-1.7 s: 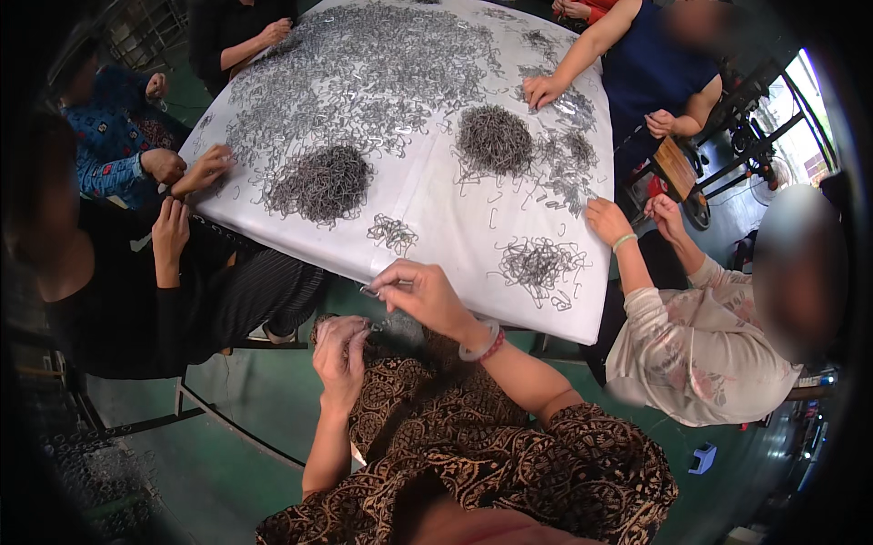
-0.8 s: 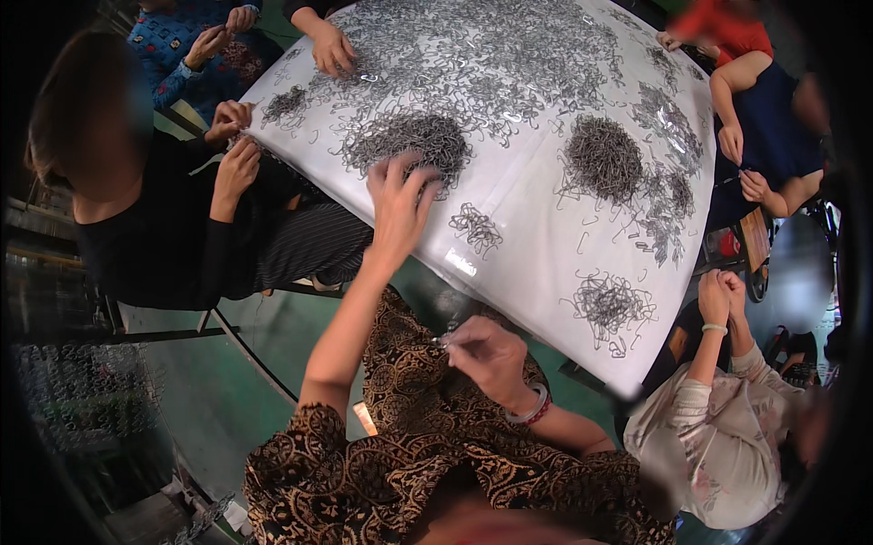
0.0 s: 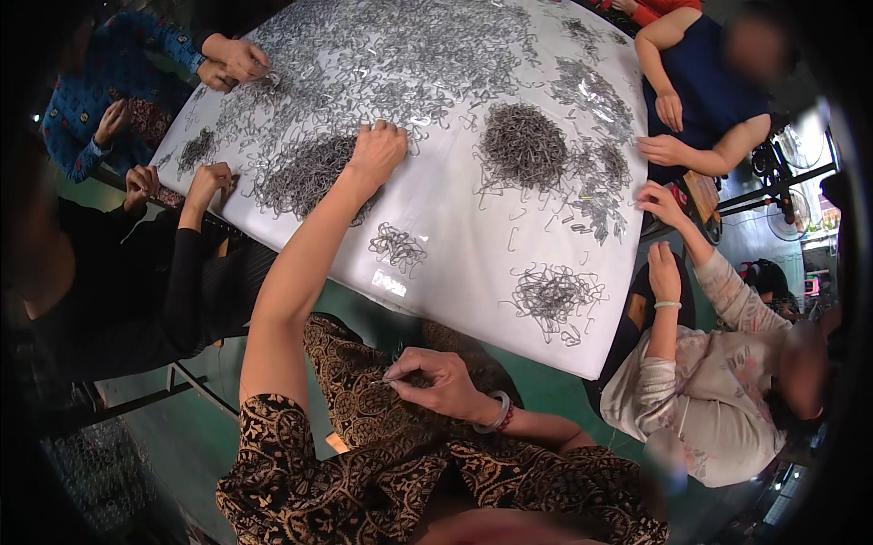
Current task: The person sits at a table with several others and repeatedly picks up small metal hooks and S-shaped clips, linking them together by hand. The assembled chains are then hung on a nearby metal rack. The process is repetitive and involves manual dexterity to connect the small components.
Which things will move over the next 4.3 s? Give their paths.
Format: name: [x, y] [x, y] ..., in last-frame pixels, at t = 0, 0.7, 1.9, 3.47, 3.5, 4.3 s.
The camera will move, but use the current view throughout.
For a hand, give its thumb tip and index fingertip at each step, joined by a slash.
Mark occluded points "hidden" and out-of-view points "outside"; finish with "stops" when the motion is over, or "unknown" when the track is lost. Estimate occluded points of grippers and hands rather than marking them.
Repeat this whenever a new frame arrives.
chain of linked metal hooks: [379, 384] [379, 380] [405, 359] [408, 329] [409, 330] [412, 366]
left hand: [385, 148]/[393, 137] [394, 141]/[395, 133] [374, 335]/[373, 324] [403, 343]/[399, 337] [408, 347]/[404, 340] [423, 265]/[424, 256]
right hand: [396, 384]/[389, 377] [395, 387]/[389, 378] [419, 356]/[417, 346] [416, 321]/[413, 311] [418, 336]/[417, 325] [423, 373]/[425, 363]

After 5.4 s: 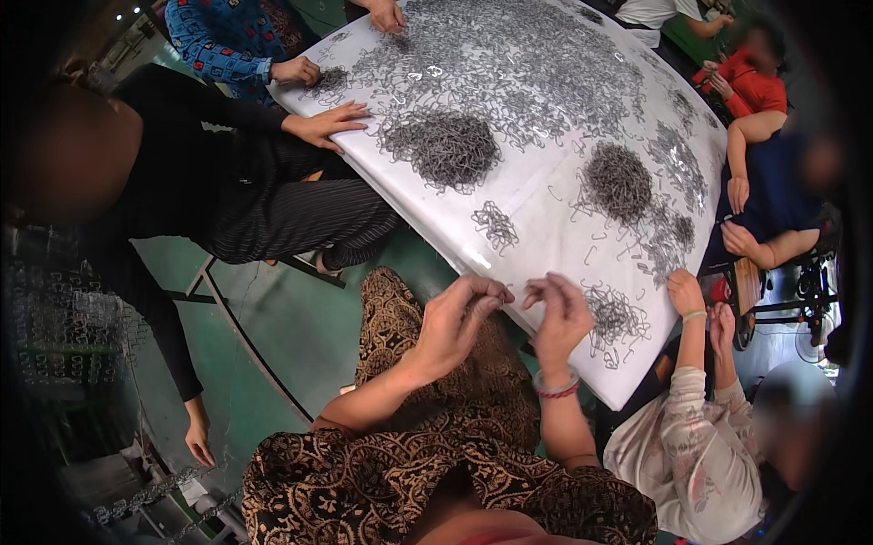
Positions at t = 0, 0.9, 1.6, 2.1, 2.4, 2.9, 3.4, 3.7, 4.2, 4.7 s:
chain of linked metal hooks: [509, 298] [495, 296] [494, 313] [487, 303] [481, 299] [479, 308] [483, 297] [483, 302] [493, 303] [486, 307]
left hand: [493, 298]/[496, 292] [480, 301]/[484, 291] [487, 318]/[487, 305] [474, 308]/[474, 299] [469, 305]/[469, 297] [469, 312]/[469, 303] [469, 307]/[470, 296] [465, 311]/[466, 290] [554, 194]/[552, 193] [483, 222]/[485, 220]
right hand: [547, 285]/[546, 274] [548, 138]/[545, 135] [555, 170]/[551, 154] [550, 176]/[548, 174] [555, 174]/[552, 174] [557, 175]/[551, 154] [489, 302]/[501, 273] [493, 308]/[498, 294] [497, 319]/[504, 309] [494, 302]/[498, 305]

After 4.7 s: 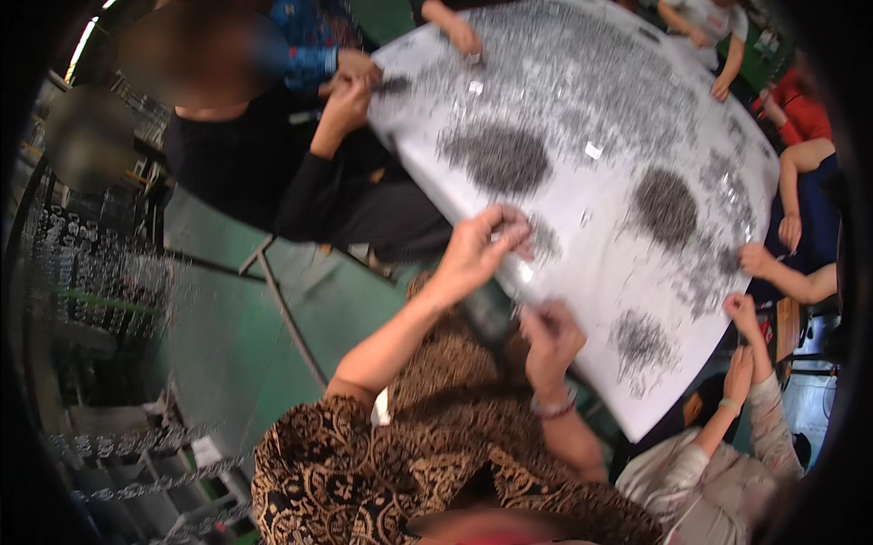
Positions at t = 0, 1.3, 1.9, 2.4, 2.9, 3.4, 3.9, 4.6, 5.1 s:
chain of linked metal hooks: [517, 312] [510, 285] [514, 289] [491, 296] [501, 308] [502, 345] [504, 328] [494, 306] [513, 282]
small metal clip: hidden [576, 209] [517, 285] hidden hidden hidden hidden hidden hidden
left hand: [522, 229]/[524, 228] [494, 289]/[497, 281] [502, 299]/[500, 278] [489, 199]/[484, 193] [509, 175]/[507, 175] [567, 280]/[567, 278] [483, 191]/[481, 188] [484, 188]/[481, 189] [507, 277]/[502, 268]
right hand: [525, 309]/[528, 312] [582, 217]/[580, 212] [522, 296]/[538, 276] [503, 310]/[510, 290] [511, 317]/[519, 300] [509, 351]/[517, 343] [505, 345]/[518, 332] [512, 307]/[525, 289] [514, 292]/[529, 273]

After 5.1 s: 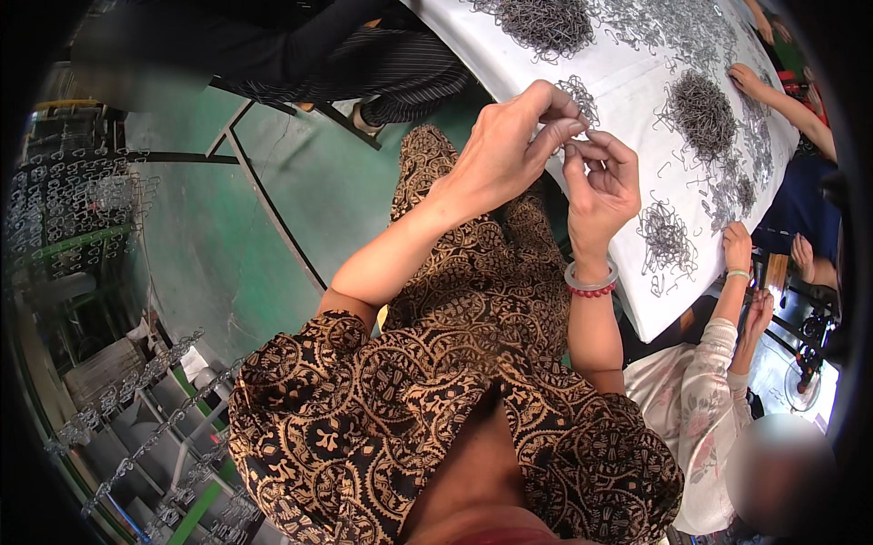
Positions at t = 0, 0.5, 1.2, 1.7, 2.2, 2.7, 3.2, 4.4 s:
chain of linked metal hooks: [573, 139] [558, 145] [560, 147] [566, 135] [528, 148] [531, 177] [534, 202] [538, 186]
dark metal hook: hidden hidden [625, 57] [575, 127] hidden hidden hidden hidden
left hand: [570, 130]/[565, 119] [539, 140]/[539, 132] [543, 147]/[553, 136] [559, 154]/[557, 136] [532, 70]/[519, 68] [517, 56]/[518, 51] [647, 148]/[645, 134] [538, 60]/[538, 58]
right hand: [568, 152]/[590, 133] [638, 78]/[636, 69] [632, 60]/[628, 47] [591, 128]/[591, 121] [562, 173]/[562, 163] [533, 196]/[532, 174] [551, 221]/[547, 206] [544, 207]/[546, 200]

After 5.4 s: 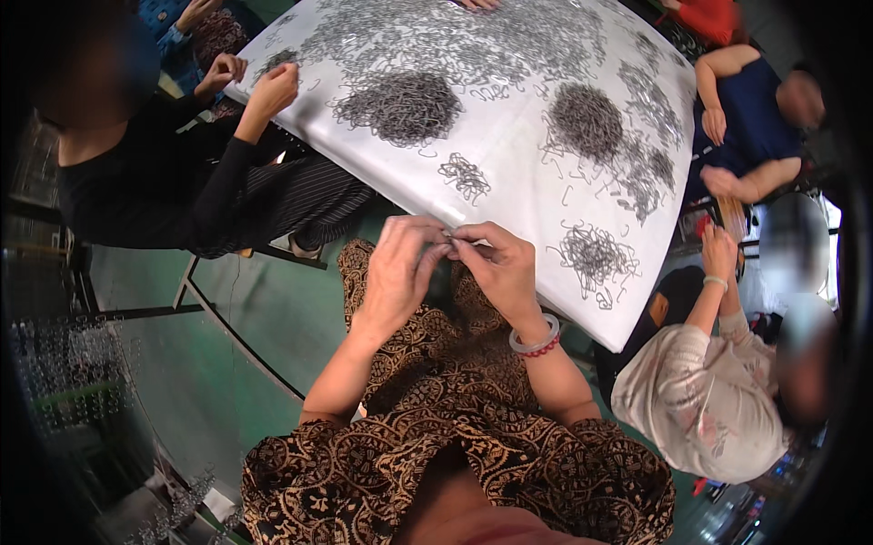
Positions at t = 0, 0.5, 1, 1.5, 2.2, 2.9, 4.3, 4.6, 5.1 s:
chain of linked metal hooks: [449, 237] [446, 249] [445, 265] [466, 243] [460, 257] [473, 264] [502, 171] [412, 248] [277, 336]
dark metal hook: hidden hidden hidden hidden [507, 168] [479, 245] hidden hidden hidden
left hand: [439, 248]/[438, 236] [426, 235]/[423, 231] [429, 251]/[423, 246] [439, 250]/[438, 243] [449, 264]/[445, 254] [441, 232]/[435, 212] [464, 177]/[458, 169] [355, 130]/[344, 117] [57, 372]/[50, 364]
right hand: [455, 244]/[449, 234] [519, 111]/[513, 107] [513, 103]/[516, 108] [461, 197]/[463, 199] [508, 167]/[508, 173] [480, 249]/[486, 247] [472, 195]/[476, 192] [497, 157]/[493, 135] [352, 196]/[353, 189]

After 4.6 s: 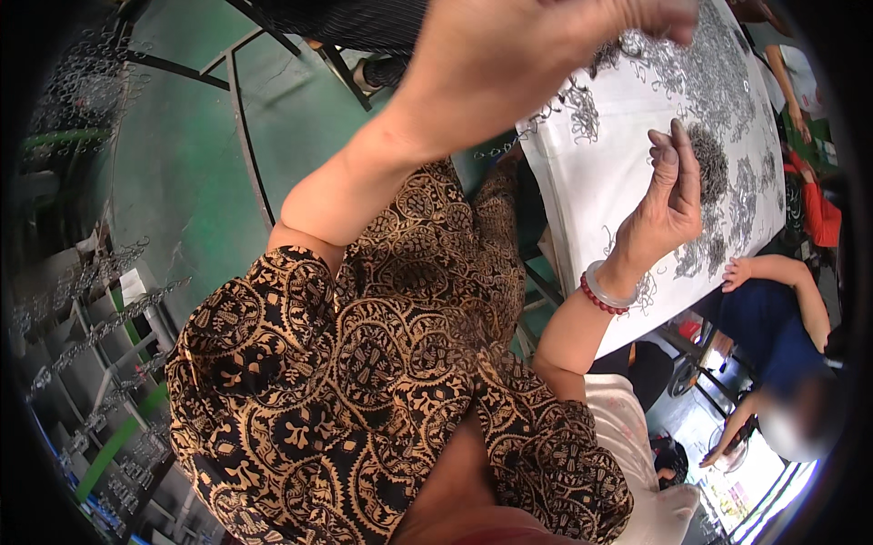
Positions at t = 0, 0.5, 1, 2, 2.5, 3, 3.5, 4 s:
chain of linked metal hooks: [502, 147] [301, 140] [147, 319] [90, 380] [90, 371] [132, 427] hidden hidden
right hand: [659, 141]/[668, 121] [455, 59]/[458, 54] [483, 55]/[496, 55] [495, 69]/[501, 62] [501, 64]/[504, 57] [497, 81]/[492, 76] [470, 177]/[461, 166] [567, 236]/[559, 207]

